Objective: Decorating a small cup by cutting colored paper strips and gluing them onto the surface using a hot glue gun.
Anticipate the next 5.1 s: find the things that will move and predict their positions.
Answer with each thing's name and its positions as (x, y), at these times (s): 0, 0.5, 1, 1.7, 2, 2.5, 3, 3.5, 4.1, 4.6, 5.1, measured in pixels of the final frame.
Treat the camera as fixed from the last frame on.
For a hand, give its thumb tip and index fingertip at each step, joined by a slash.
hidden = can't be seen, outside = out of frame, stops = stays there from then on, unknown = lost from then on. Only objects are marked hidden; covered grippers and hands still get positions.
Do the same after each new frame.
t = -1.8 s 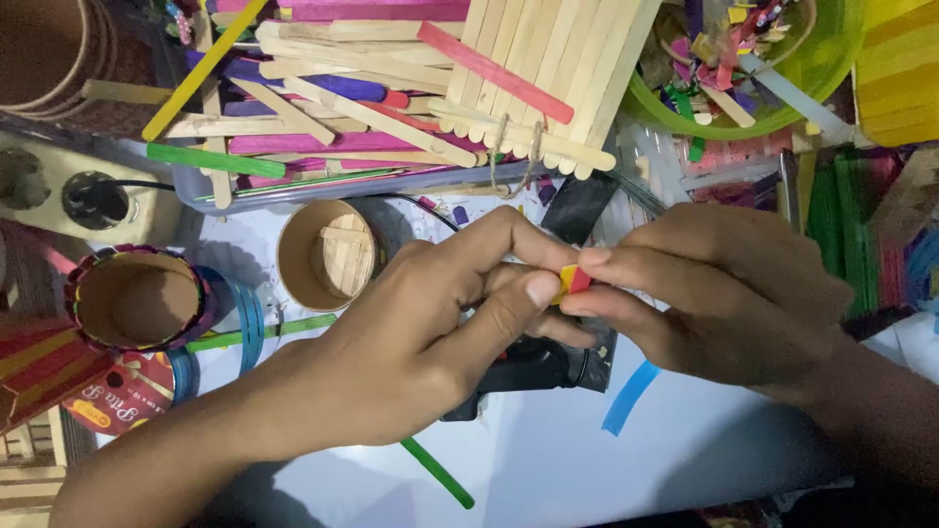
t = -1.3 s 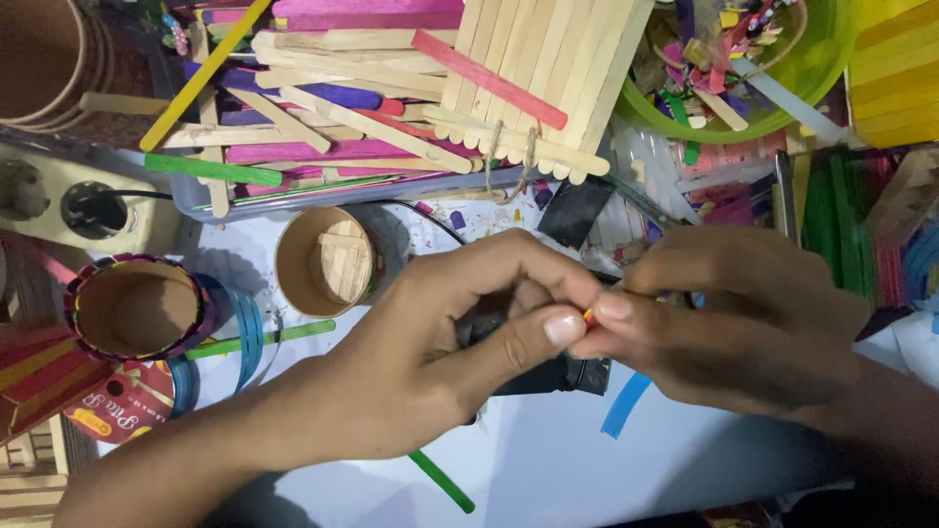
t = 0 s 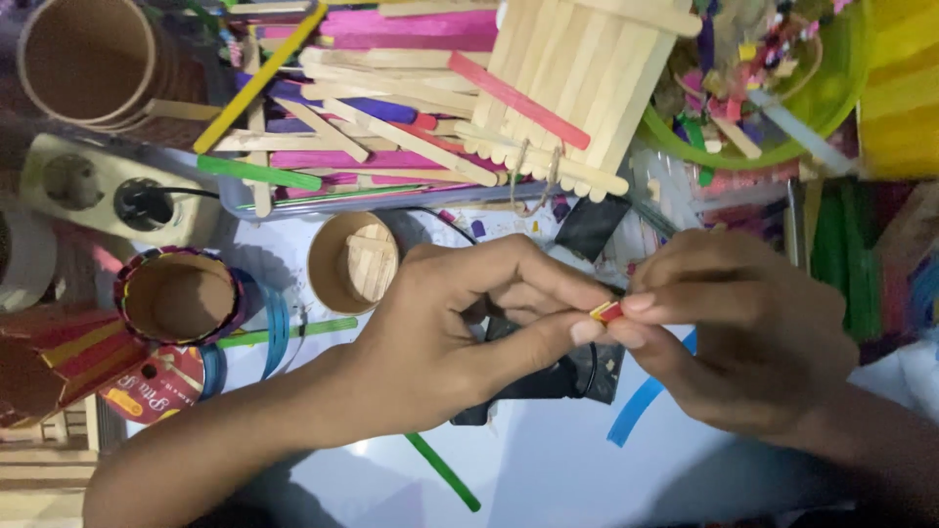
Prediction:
small red craft stick piece: (610, 312) (611, 317) (607, 316) (602, 323) (599, 333) (599, 326) (601, 329) (601, 331) (602, 320) (602, 313) (601, 306)
small yellow craft stick piece: (602, 309) (605, 311) (601, 310) (598, 314) (596, 324) (596, 317) (596, 319) (597, 322) (595, 312) (608, 308) (623, 304)
left hand: (592, 331)/(604, 299) (594, 334)/(612, 304) (589, 330)/(606, 304) (582, 339)/(608, 316) (580, 345)/(597, 328) (582, 330)/(597, 322) (584, 331)/(597, 328) (586, 338)/(601, 326) (592, 325)/(593, 317) (599, 342)/(596, 339) (584, 314)/(582, 314)
right hand: (619, 323)/(636, 310) (627, 327)/(634, 314) (622, 316)/(631, 312) (611, 330)/(629, 314) (614, 329)/(623, 318) (619, 326)/(623, 312) (628, 327)/(618, 316) (621, 331)/(624, 316) (623, 335)/(627, 310) (618, 340)/(620, 327) (755, 318)/(751, 256)

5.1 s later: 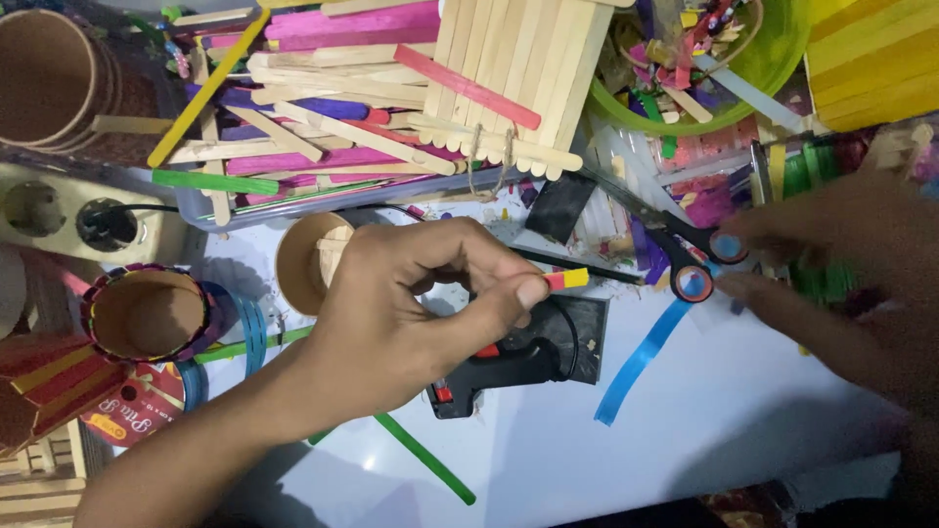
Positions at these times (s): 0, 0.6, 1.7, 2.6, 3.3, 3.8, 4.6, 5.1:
small red craft stick piece: (555, 280) (549, 278) (510, 230) (518, 245) stops
small yellow craft stick piece: (575, 277) (570, 273) (534, 221) (536, 237) stops
black-handled scissors: (668, 235) (683, 240) (574, 288) (566, 294) stops
left hand: (537, 289)/(538, 290) (530, 283)/(530, 286) (486, 241)/(491, 236) (499, 253)/(491, 266) (496, 255)/(490, 269) (498, 256)/(498, 266) (497, 255)/(488, 267) (500, 255)/(489, 268)
right hand: (732, 288)/(725, 227) (712, 298)/(709, 243) (592, 429)/(589, 230) (592, 422)/(589, 219) (587, 417)/(583, 215) (588, 418)/(580, 206) (583, 417)/(587, 219) (562, 404)/(584, 225)

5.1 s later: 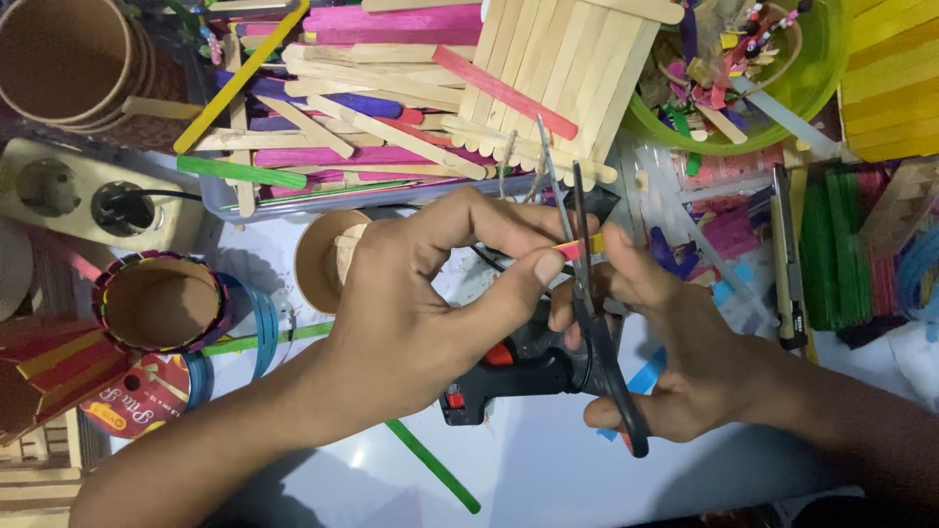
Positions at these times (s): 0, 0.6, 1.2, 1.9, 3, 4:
small red craft stick piece: (569, 251) (570, 255) (570, 256) (580, 269) (594, 315) hidden
small yellow craft stick piece: (590, 245) (587, 249) (586, 250) (570, 264) (582, 298) hidden
black-handled scissors: (585, 304) (585, 304) (585, 303) (706, 267) (692, 258) (688, 258)
left hand: (552, 260)/(538, 272) (552, 266)/(542, 274) (555, 265)/(539, 276) (555, 280)/(555, 266) (576, 318)/(582, 290) (483, 312)/(490, 309)
right hand: (582, 413)/(621, 234) (575, 384)/(622, 245) (577, 382)/(619, 241) (691, 293)/(642, 288) (749, 309)/(714, 273) (579, 321)/(552, 314)

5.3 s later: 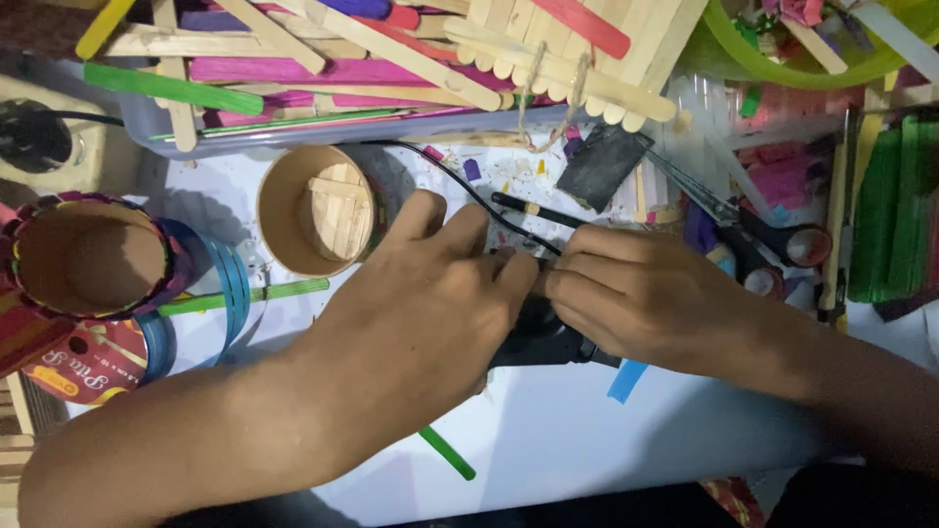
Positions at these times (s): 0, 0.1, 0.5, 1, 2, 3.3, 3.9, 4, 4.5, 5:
small red craft stick piece: hidden hidden hidden hidden hidden hidden (640, 287) (613, 265) (638, 161) (639, 161)
paper cup with red, yellow and green tiles: (318, 210) (318, 210) (318, 210) (318, 210) (318, 210) (318, 210) (318, 210) (318, 210) (330, 197) (364, 229)
left hand: (473, 309)/(481, 304) (470, 298)/(475, 308) (474, 306)/(479, 306) (475, 325)/(475, 310) (472, 292)/(475, 319) (484, 248)/(539, 258) (554, 271)/(570, 276) (537, 257)/(559, 270) (402, 248)/(323, 246) (325, 293)/(301, 269)
right hand: (544, 284)/(569, 301) (543, 288)/(564, 301) (550, 290)/(556, 296) (559, 285)/(558, 291) (574, 266)/(583, 298) (656, 172)/(647, 150) (599, 279)/(611, 255) (603, 266)/(611, 244) (624, 182)/(643, 158) (548, 368)/(549, 291)

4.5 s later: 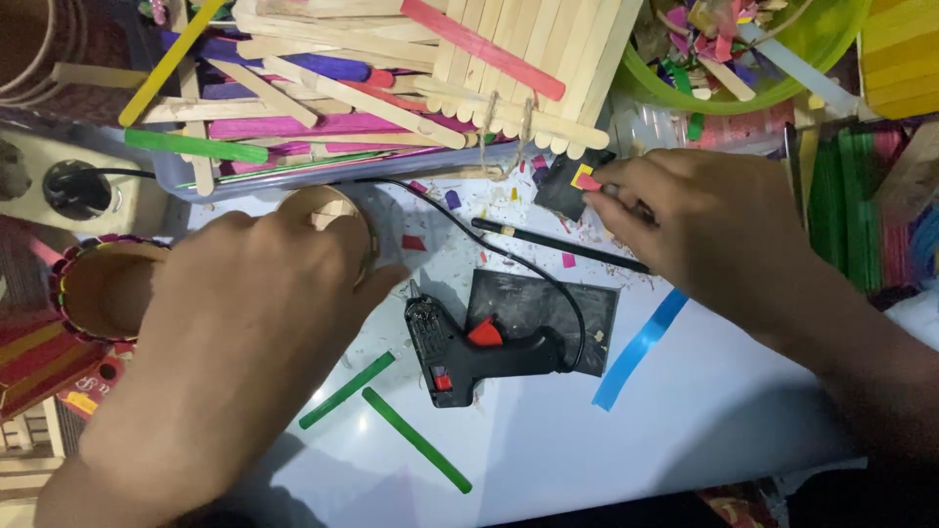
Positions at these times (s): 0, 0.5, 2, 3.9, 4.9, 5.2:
paper cup with red, yellow and green tiles: (329, 227) (356, 252) (486, 267) (568, 292) (527, 195) (522, 194)
black hot glue gun: (477, 358) (477, 358) (744, 280) (793, 281) (748, 303) (735, 319)
left hand: (391, 269)/(322, 269) (321, 306)/(300, 286) (430, 310)/(435, 276) (425, 251)/(393, 232) (505, 278)/(520, 247) (518, 289)/(500, 256)
right hand: (589, 204)/(604, 182) (525, 372)/(524, 301) (617, 334)/(612, 297) (641, 325)/(695, 248) (681, 304)/(729, 249) (744, 287)/(720, 316)

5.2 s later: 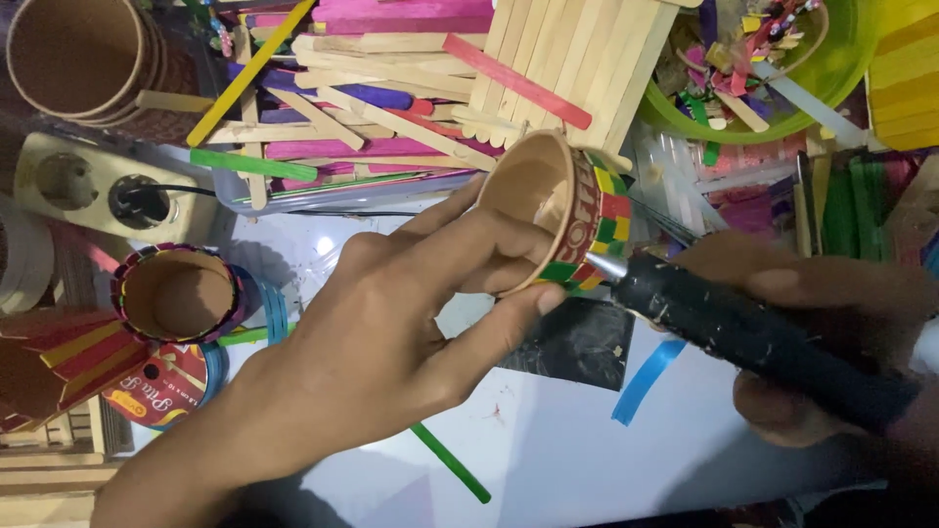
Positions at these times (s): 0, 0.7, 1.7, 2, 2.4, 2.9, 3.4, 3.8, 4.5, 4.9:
black hot glue gun: (748, 334) (730, 348) stops
left hand: (550, 299)/(533, 268) (549, 304)/(539, 245) (555, 305)/(551, 283) (557, 308)/(556, 283) (556, 308)/(571, 256) (553, 307)/(565, 260) (546, 302)/(552, 259) (545, 298)/(546, 272) (556, 309)/(537, 273) (557, 309)/(538, 273)
right hand: (757, 304)/(734, 332) (723, 281)/(679, 331) (733, 293)/(698, 344) (728, 289)/(703, 344) (735, 296)/(705, 344) (737, 293)/(699, 341) (728, 284)/(702, 346) (734, 286)/(720, 345) (728, 289)/(711, 349) (729, 294)/(695, 346)

